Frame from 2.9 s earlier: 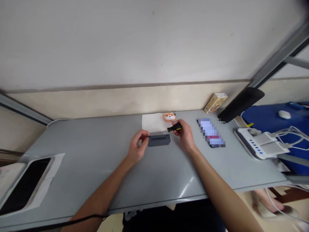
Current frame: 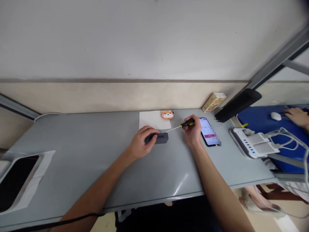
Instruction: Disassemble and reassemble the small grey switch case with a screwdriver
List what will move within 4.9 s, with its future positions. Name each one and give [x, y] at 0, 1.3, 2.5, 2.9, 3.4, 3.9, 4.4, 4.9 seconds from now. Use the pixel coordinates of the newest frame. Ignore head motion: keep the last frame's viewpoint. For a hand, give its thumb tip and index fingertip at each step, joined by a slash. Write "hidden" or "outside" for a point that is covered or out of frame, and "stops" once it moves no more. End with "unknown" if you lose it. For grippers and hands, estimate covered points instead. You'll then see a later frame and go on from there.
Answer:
black and yellow screwdriver: [185, 124] [174, 125] [181, 140] [179, 142] [177, 143] [179, 139] stops
left hand: [156, 136]/[160, 134] [143, 126]/[144, 125] [155, 134]/[156, 136] [154, 134]/[155, 136] [151, 134]/[155, 134] [165, 153]/[167, 151] [165, 156]/[167, 151] [164, 156]/[164, 151]
right hand: [192, 115]/[188, 121] [182, 117]/[176, 121] [175, 135]/[181, 145] [172, 136]/[175, 147] [173, 135]/[172, 146] [178, 130]/[177, 140] [181, 127]/[179, 136] [180, 127]/[178, 136]

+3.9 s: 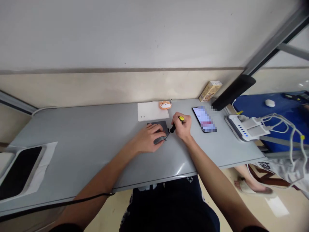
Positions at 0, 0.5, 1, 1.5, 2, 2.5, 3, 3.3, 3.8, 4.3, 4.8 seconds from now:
black and yellow screwdriver: [176, 125] [177, 123] [176, 124] [178, 121] [180, 117] [186, 116] [180, 126] [181, 124] [174, 126] [177, 123] [172, 123]
grey switch case cover: [161, 128] [161, 127] [162, 128] [160, 127] [157, 128] [157, 128] [158, 129] [159, 129] [166, 128] [173, 128] [171, 129]
left hand: [164, 140]/[166, 138] [164, 143]/[165, 139] [162, 143]/[163, 138] [160, 137]/[159, 138] [141, 113]/[140, 113] [140, 118]/[141, 115] [154, 138]/[159, 122] [155, 138]/[159, 119] [155, 141]/[160, 122] [154, 142]/[158, 123] [159, 139]/[161, 121]
right hand: [175, 117]/[174, 126] [177, 115]/[176, 123] [177, 114]/[175, 123] [181, 110]/[177, 119] [185, 108]/[179, 115] [193, 106]/[188, 112] [180, 116]/[180, 126] [187, 116]/[181, 125] [174, 119]/[172, 128] [183, 113]/[178, 122] [174, 115]/[173, 124]

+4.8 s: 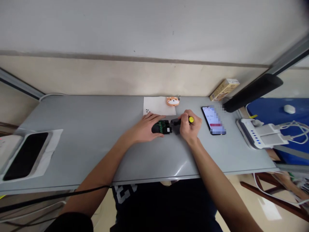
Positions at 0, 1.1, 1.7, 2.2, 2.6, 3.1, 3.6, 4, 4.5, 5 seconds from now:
black and yellow screwdriver: [181, 122] [168, 107] [171, 107] [178, 105] [179, 106] [176, 105] [180, 106] [179, 106] [176, 106] [174, 109]
left hand: [163, 137]/[167, 118] [164, 133]/[164, 130] stops
right hand: [184, 113]/[181, 123] [173, 97]/[165, 97] [179, 97]/[173, 102] [186, 94]/[180, 103] [191, 93]/[180, 103] [186, 92]/[179, 99] [188, 93]/[184, 101] [189, 93]/[183, 101] [187, 94]/[176, 101] [183, 99]/[177, 103]

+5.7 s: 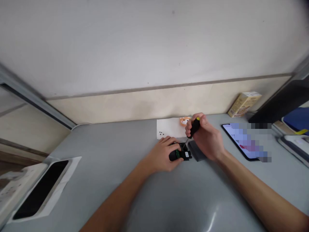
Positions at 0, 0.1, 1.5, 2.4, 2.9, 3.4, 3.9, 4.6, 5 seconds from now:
left hand: [183, 160]/[182, 154] [183, 160]/[182, 154] [182, 158]/[182, 154] [181, 155]/[183, 152] stops
right hand: [202, 115]/[196, 122] [202, 115]/[193, 122] [200, 109]/[195, 118] [201, 110]/[193, 119] [203, 112]/[200, 120] [202, 112]/[201, 121] [203, 112]/[198, 121] [199, 112]/[195, 118] [207, 110]/[195, 122]

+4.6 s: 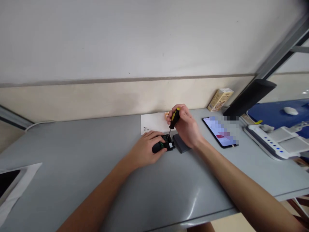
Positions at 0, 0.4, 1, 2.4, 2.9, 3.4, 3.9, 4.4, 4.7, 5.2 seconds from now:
black and yellow screwdriver: [174, 119] [178, 119] [177, 120] [178, 120] [178, 120] [178, 120] [178, 120] [179, 119] [178, 120] [181, 118]
left hand: [166, 148]/[166, 144] [166, 149]/[166, 145] [165, 149]/[169, 137] stops
right hand: [182, 105]/[178, 111] [189, 103]/[179, 116] [186, 106]/[177, 118] [187, 105]/[177, 117] [191, 104]/[178, 117] [190, 104]/[178, 117] [190, 104]/[178, 117] [186, 105]/[179, 116] [185, 105]/[179, 116] [189, 104]/[182, 115]

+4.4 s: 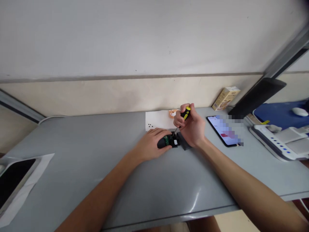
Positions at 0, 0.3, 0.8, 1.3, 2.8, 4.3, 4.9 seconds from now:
black and yellow screwdriver: [184, 115] [184, 116] [186, 114] [183, 116] [167, 114] stops
left hand: [170, 146]/[172, 135] [170, 146]/[173, 135] [170, 145]/[172, 135] [158, 126]/[158, 131] [158, 128]/[158, 133] stops
right hand: [192, 101]/[185, 113] [191, 102]/[184, 113] [194, 101]/[187, 111] [197, 102]/[194, 110] [172, 98]/[170, 108] [180, 98]/[172, 108] [182, 98]/[171, 109]

